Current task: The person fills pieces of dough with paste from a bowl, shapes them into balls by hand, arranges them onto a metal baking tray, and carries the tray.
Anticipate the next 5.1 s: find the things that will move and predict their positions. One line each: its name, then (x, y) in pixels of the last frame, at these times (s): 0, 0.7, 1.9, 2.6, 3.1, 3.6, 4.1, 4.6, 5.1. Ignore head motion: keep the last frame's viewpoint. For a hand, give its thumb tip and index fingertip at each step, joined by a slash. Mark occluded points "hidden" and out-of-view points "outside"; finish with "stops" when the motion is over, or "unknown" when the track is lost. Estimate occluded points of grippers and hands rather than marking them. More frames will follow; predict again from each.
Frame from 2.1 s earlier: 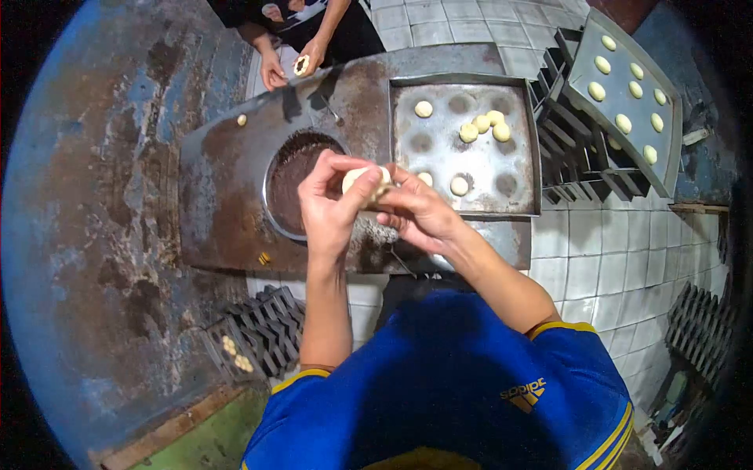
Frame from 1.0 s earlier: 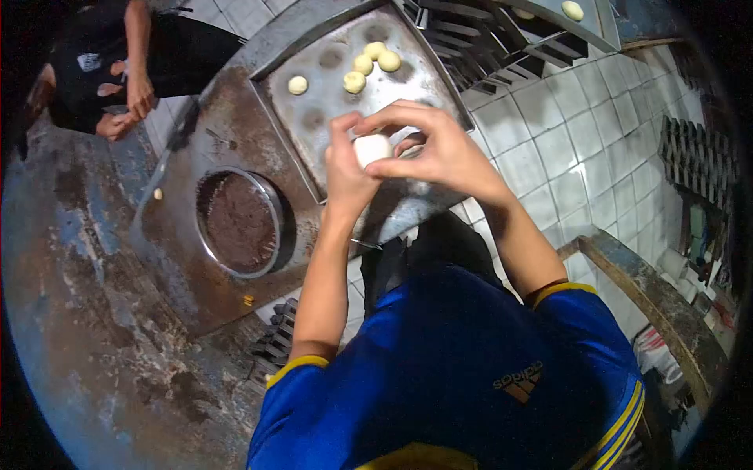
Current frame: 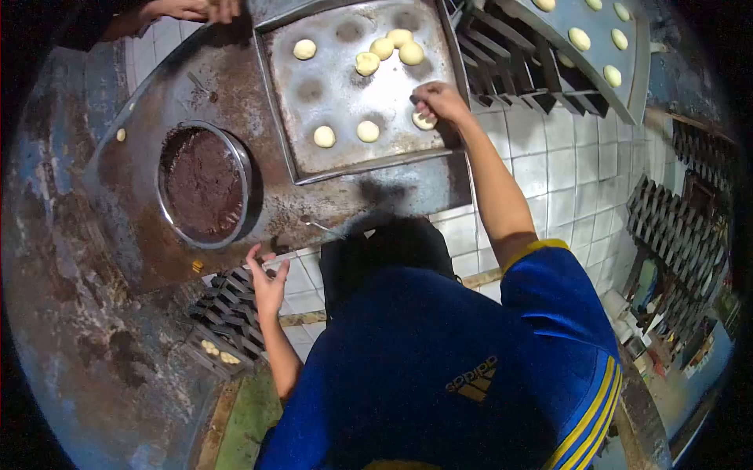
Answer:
pale dough ball: (411, 53) (328, 150) (204, 269) (193, 287) (181, 281) stops
small metal spoon: (320, 227) hidden hidden hidden (227, 239) (197, 230) (200, 234) (194, 253) (175, 290)
left hand: (287, 263)/(260, 247) (275, 173)/(287, 156) (216, 274)/(204, 254) (201, 289)/(188, 283) (187, 283)/(178, 276) (190, 285)/(178, 277) (188, 289)/(178, 281) (189, 286)/(180, 278) (185, 283)/(178, 273)
right hand: (413, 92)/(415, 99) (333, 157)/(333, 138) (277, 226)/(297, 218) (300, 245)/(304, 233) (227, 252)/(229, 245) (203, 234)/(200, 229) (201, 238)/(200, 233) (197, 256)/(196, 253) (202, 297)/(174, 294)

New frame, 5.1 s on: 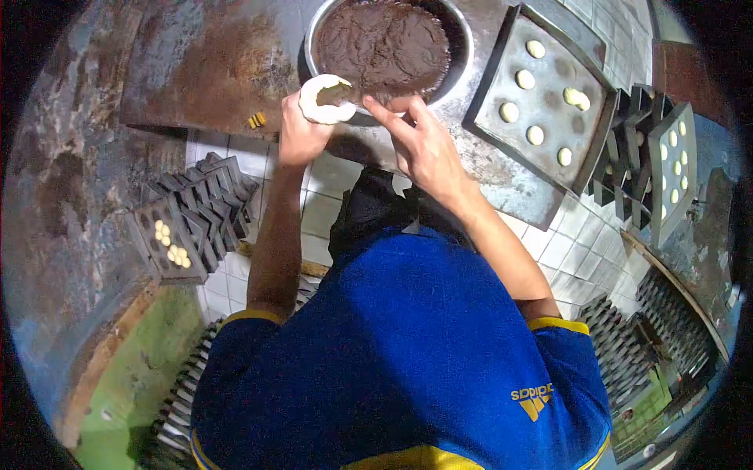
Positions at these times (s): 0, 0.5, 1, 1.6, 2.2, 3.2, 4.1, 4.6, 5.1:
pale dough ball: (327, 99) (423, 115) (515, 132) (545, 125) (572, 100) (585, 133) (554, 97) stops
pale dough ball: (582, 102) (582, 102) (582, 102) (582, 102) (582, 102) (582, 102) (582, 99) (553, 94) (469, 123)
small metal spoon: (353, 101) (428, 141) (469, 168) (469, 168) (469, 168) (469, 168) (469, 168) (458, 159) (444, 147)
left hand: (345, 109)/(342, 91) (462, 142)/(460, 117) (570, 172)/(563, 148) (610, 164)/(603, 145) (651, 153)/(642, 122) (625, 152)/(628, 121) (468, 146)/(446, 123) (568, 65)/(561, 89) (498, 117)/(491, 87)
right hand: (396, 143)/(369, 103) (482, 172)/(493, 119) (587, 171)/(580, 150) (624, 174)/(626, 154) (642, 160)/(633, 139) (637, 154)/(641, 134) (590, 100)/(594, 90) (571, 101)/(564, 94) (511, 78)/(491, 80)

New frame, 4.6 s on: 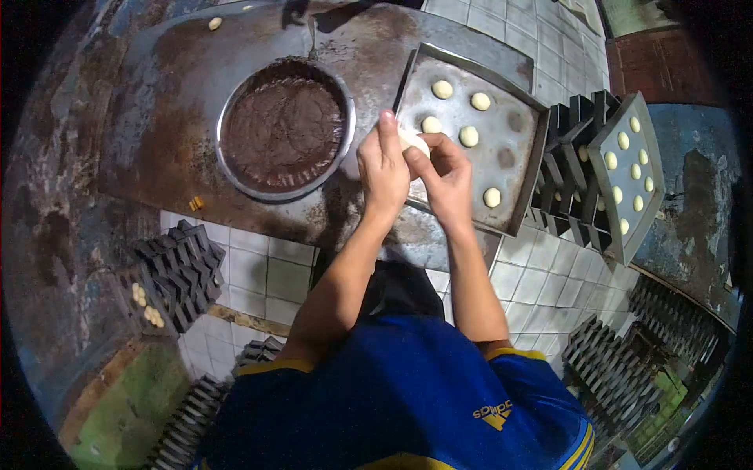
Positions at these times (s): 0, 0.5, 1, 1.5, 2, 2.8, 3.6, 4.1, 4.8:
pale dough ball: (413, 146) (302, 207) (226, 225) (212, 226) (212, 194) (276, 211) (411, 202) (468, 176) (527, 161)
small metal spoon: (360, 226) (337, 219) (310, 211) (258, 181) (196, 201) hidden (393, 245) (393, 245) hidden
left hand: (389, 115)/(407, 140) (325, 197)/(317, 168) (228, 229)/(230, 218) (220, 235)/(216, 219) (218, 204)/(210, 188) (278, 227)/(278, 208) (413, 204)/(420, 190) (491, 182)/(473, 155) (541, 160)/(544, 128)
right hand: (400, 155)/(401, 147) (269, 178)/(279, 175) (323, 220)/(323, 208) (272, 183)/(275, 180) (236, 214)/(220, 199) (253, 243)/(258, 196) (440, 205)/(430, 187) (486, 188)/(476, 171) (569, 207)/(575, 163)

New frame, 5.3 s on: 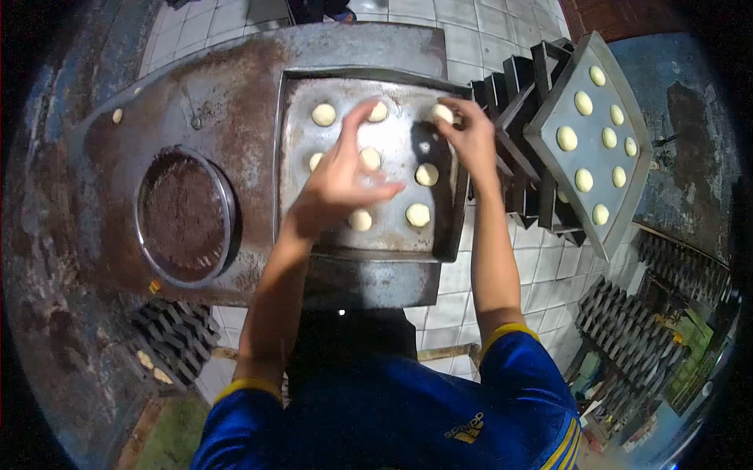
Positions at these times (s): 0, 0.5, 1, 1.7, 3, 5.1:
square metal baking tray: (371, 164) (364, 166) (264, 321) hidden hidden hidden
stack of metal trays with dough balls: (155, 361) (155, 361) (155, 361) (155, 361) (169, 346) (121, 389)
left hand: (397, 190)/(375, 108) (256, 340)/(241, 328) (290, 408)/(292, 404) (212, 410)/(218, 405) (213, 378)/(220, 376) (109, 369)/(109, 359)
right hand: (440, 119)/(445, 102) (479, 90)/(461, 83) (241, 371)/(249, 372) (147, 353)/(154, 355) (169, 298)/(174, 288) (187, 412)/(195, 404)

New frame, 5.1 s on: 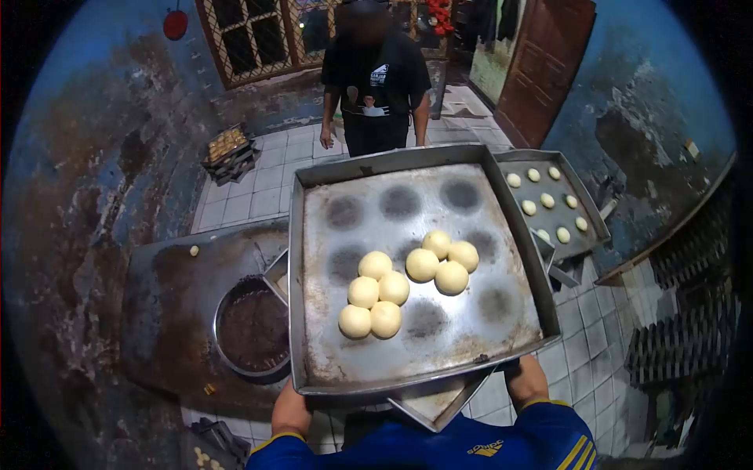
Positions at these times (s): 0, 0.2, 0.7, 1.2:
stack of metal trays with dough balls: (414, 273) (412, 256) (399, 270) hidden
left hand: (308, 315)/(310, 308) (327, 295)/(327, 292) (320, 338)/(320, 334) (244, 391)/(242, 395)
right hand: (495, 328)/(494, 328) (514, 315)/(512, 318) unknown

